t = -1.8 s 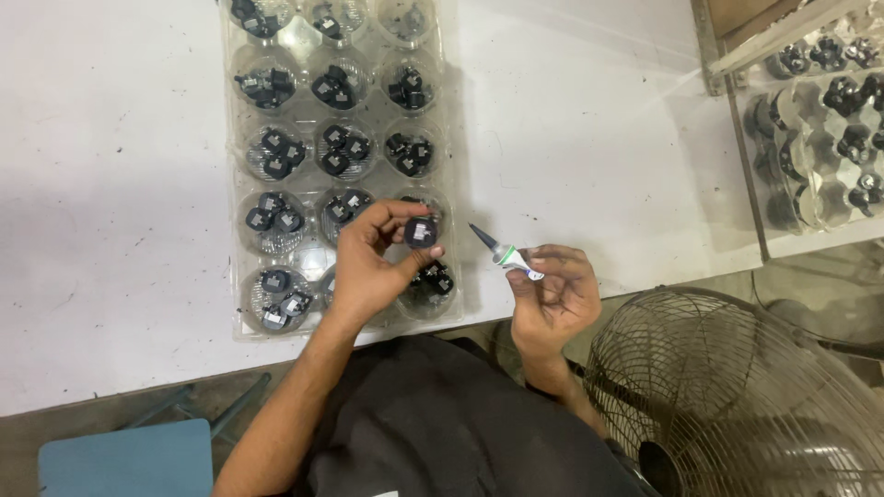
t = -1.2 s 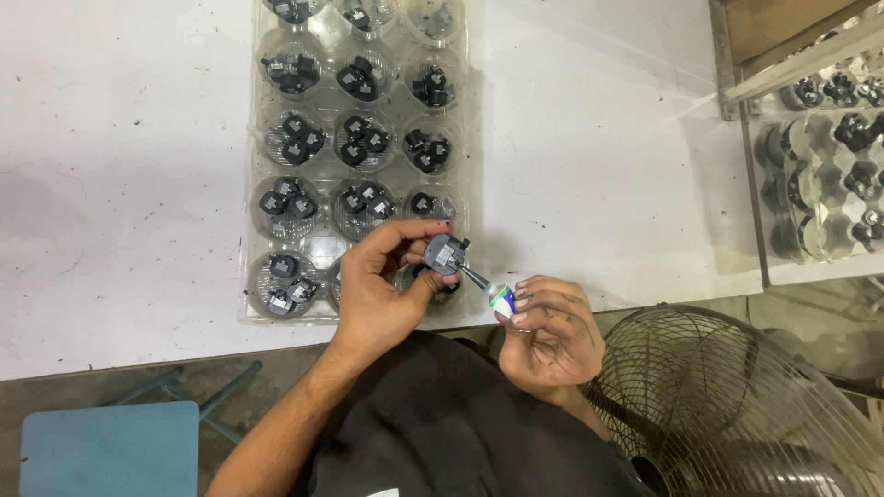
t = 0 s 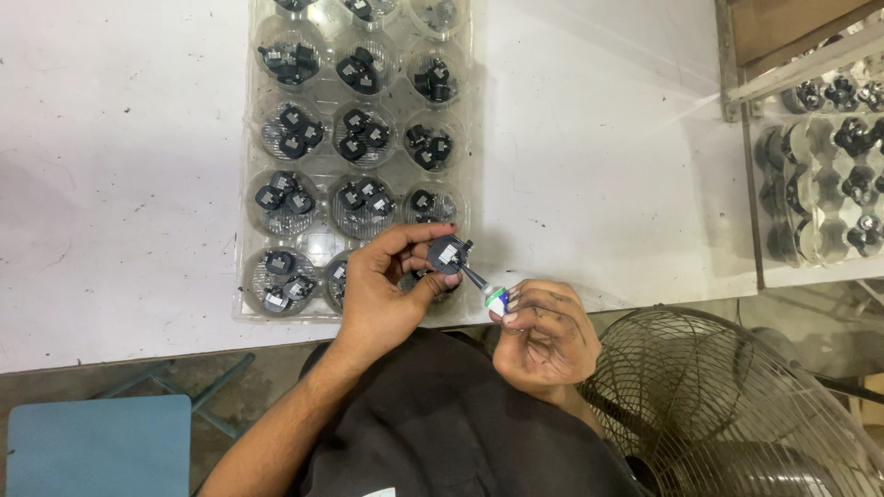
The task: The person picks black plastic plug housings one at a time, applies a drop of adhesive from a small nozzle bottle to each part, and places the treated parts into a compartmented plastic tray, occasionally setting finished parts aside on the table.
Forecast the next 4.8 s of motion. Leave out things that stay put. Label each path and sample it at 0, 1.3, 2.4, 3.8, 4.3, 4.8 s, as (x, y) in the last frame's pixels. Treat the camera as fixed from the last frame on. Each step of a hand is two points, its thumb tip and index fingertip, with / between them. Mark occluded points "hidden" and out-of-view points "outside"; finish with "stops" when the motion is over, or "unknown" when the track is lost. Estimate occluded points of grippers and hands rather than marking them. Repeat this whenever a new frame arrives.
small adhesive tube with nozzle: (493, 295) (494, 293) (578, 288) (452, 330) (273, 344) (245, 341)
black plastic plug housing: (447, 254) (452, 274) (449, 211) stops
black plastic plug housing: (417, 137) (417, 137) (417, 137) (329, 189) (208, 282) (203, 284)
left hand: (452, 277)/(450, 230) (437, 280)/(468, 262) (446, 220)/(437, 192) (360, 206)/(339, 170) (220, 300)/(214, 248) (212, 312)/(216, 255)
right hand: (509, 295)/(517, 312) (508, 293)/(516, 303) (581, 297)/(606, 301) (435, 341)/(467, 355) (271, 340)/(292, 354) (260, 337)/(255, 355)

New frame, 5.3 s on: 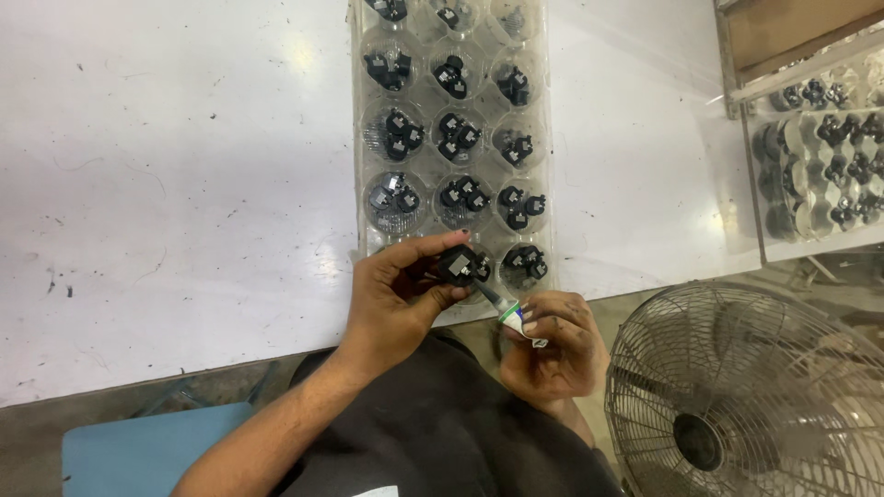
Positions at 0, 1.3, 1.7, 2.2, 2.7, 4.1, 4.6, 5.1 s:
small adhesive tube with nozzle: (511, 315) (508, 306) (624, 302) (671, 310) (690, 291) (678, 256) (709, 261) (706, 264)
black plastic plug housing: (460, 265) (466, 282) (480, 163) (527, 129) (544, 126) stops
black plastic plug housing: (512, 156) (512, 156) (512, 156) (512, 156) (514, 154) (574, 175) (662, 218) (661, 228)
left hand: (458, 289)/(463, 239) (445, 288)/(474, 271) (474, 179)/(467, 148) (497, 137)/(505, 121) (514, 164)/(507, 132) (574, 189)/(577, 154) (651, 232)/(675, 193) (655, 249)/(668, 206)
right hand: (513, 311)/(536, 323) (508, 305)/(533, 311) (619, 306)/(652, 315) (671, 316)/(695, 319) (690, 297)/(712, 296) (675, 267)/(700, 263) (703, 260)/(730, 265) (699, 260)/(731, 265)

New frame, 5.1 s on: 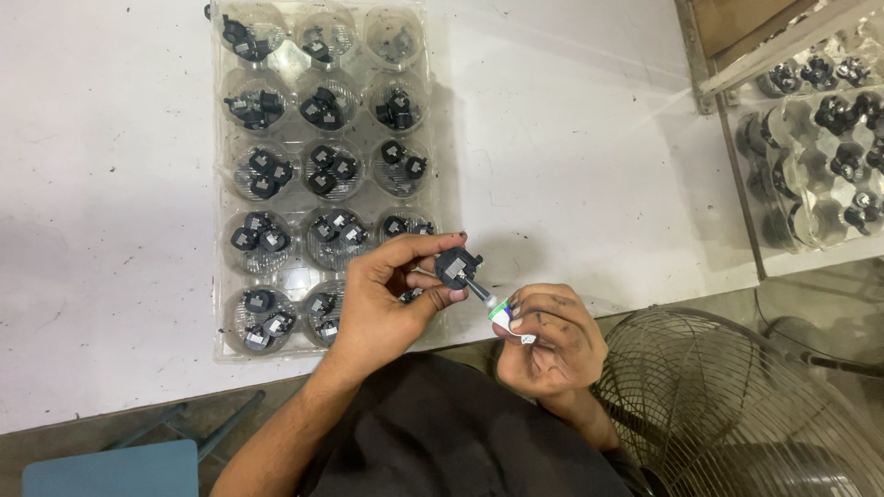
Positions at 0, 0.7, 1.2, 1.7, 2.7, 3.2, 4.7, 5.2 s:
small adhesive tube with nozzle: (500, 312) (503, 317) (524, 315) (519, 325) (553, 313) (564, 308) (521, 303) (520, 307)
black plastic plug housing: (456, 268) (457, 266) (473, 289) (478, 298) (394, 178) stops
left hand: (457, 293)/(460, 241) (461, 292)/(462, 241) (470, 304)/(479, 266) (467, 310)/(492, 287) (401, 191)/(379, 179) (389, 211)/(375, 201) (430, 324)/(422, 321) (432, 302)/(427, 298)
right hand: (501, 306)/(522, 314) (503, 311)/(521, 318) (519, 320)/(549, 323) (516, 320)/(539, 329) (552, 318)/(579, 318) (563, 313)/(588, 313) (523, 311)/(542, 303) (523, 313)/(541, 307)

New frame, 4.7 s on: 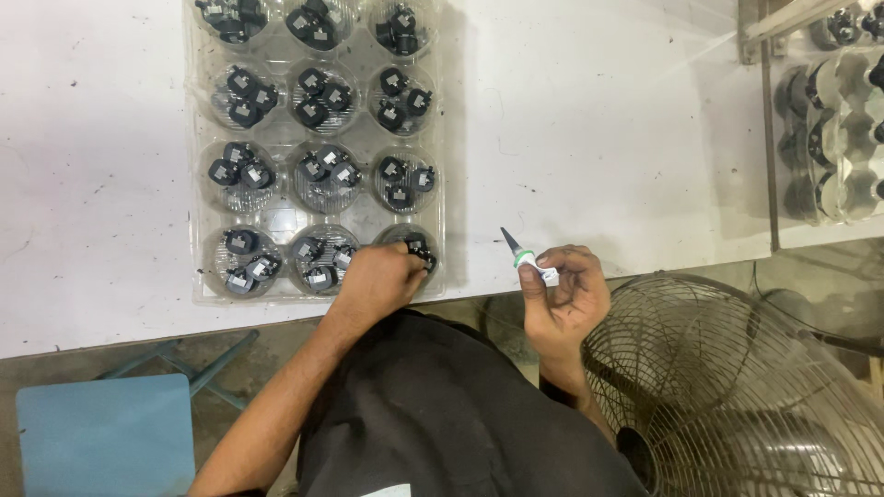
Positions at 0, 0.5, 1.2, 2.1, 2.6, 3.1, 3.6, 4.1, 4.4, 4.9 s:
small adhesive tube with nozzle: (525, 258) (524, 262) (528, 263) (505, 244) (507, 240) (508, 236) (496, 236) (437, 226) (400, 223) (373, 253)
black plastic plug housing: (250, 8) (250, 8) (250, 8) (250, 8) (250, 8) (250, 8) (250, 8) (250, 8) (250, 8) outside
left hand: (424, 275)/(417, 271) (428, 252)/(422, 247) (385, 210)/(384, 199) (425, 278)/(407, 274) (410, 277)/(400, 277) (386, 273)/(374, 245) (356, 246)/(369, 250) (293, 191)/(290, 201) (230, 55)/(211, 40) (255, 3)/outside
right hand: (526, 266)/(549, 259) (526, 269)/(547, 263) (530, 270)/(551, 265) (507, 250)/(526, 245) (510, 246)/(527, 240) (510, 242)/(528, 237) (495, 246)/(516, 241) (436, 236)/(454, 205) (394, 233)/(404, 210) (365, 259)/(381, 238)

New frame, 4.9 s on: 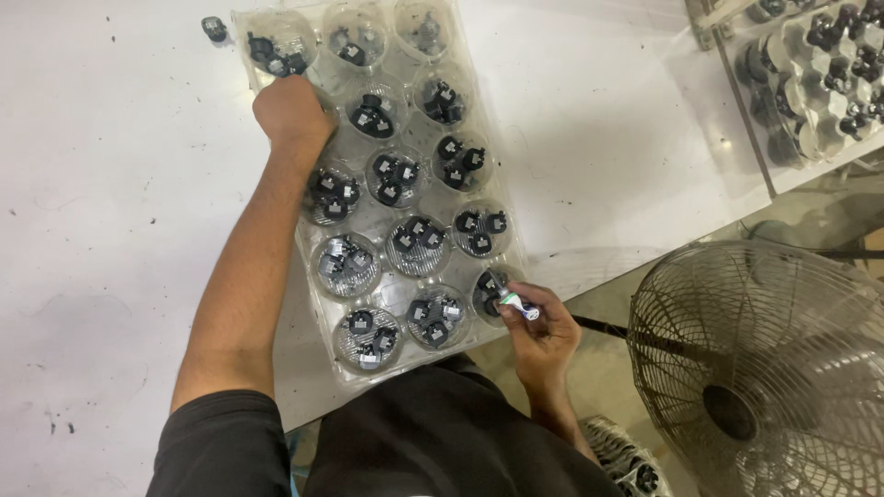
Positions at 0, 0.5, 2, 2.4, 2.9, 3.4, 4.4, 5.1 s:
small adhesive tube with nozzle: (511, 300) (481, 304) (389, 348) (389, 350) (386, 352) (398, 346) (431, 301) (459, 261)
black plastic plug housing: (323, 105) (323, 88) (330, 306) (331, 306) (337, 301) (350, 325) (332, 218) (318, 113)
left hand: (320, 111)/(308, 104) (324, 106)/(305, 90) (329, 324)/(332, 282) (336, 325)/(336, 281) (350, 322)/(345, 276) (334, 334)/(373, 305) (350, 240)/(338, 210) (341, 132)/(322, 113)
right hand: (505, 306)/(515, 285) (477, 312)/(485, 294) (377, 345)/(382, 333) (383, 346)/(383, 337) (377, 349)/(381, 339) (384, 339)/(393, 328) (419, 307)/(428, 287) (467, 272)/(481, 259)

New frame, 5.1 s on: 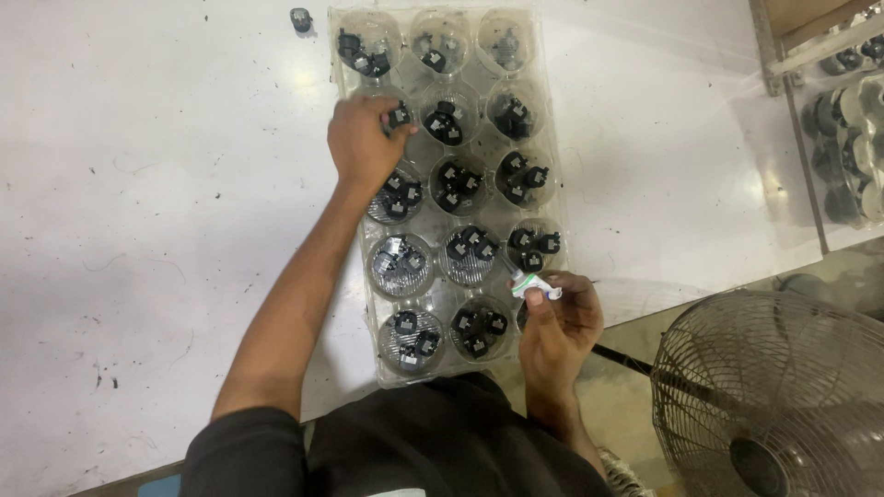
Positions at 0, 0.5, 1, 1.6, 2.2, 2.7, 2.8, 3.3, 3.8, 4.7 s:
small adhesive tube with nozzle: (526, 283) (470, 265) (453, 260) (494, 246) (504, 252) (484, 335) (484, 343) (484, 357) (487, 363) (506, 337)
black plastic plug housing: (362, 129) (362, 129) (362, 129) (367, 123) (351, 151) (419, 287) (424, 297) (431, 312) (433, 313) (439, 316)
left hand: (413, 136)/(399, 116) (456, 277)/(455, 261) (443, 268)/(439, 252) (357, 138)/(369, 113) (370, 161)/(367, 132) (430, 306)/(419, 262) (433, 314)/(423, 270) (441, 334)/(432, 284) (442, 335)/(433, 286) (435, 334)/(449, 289)
right hand: (533, 295)/(549, 284) (478, 269)/(486, 254) (469, 260)/(468, 250) (505, 249)/(507, 238) (509, 255)/(527, 245) (481, 339)/(512, 352) (477, 346)/(511, 361) (478, 355)/(513, 378) (484, 364)/(514, 385) (495, 352)/(537, 341)

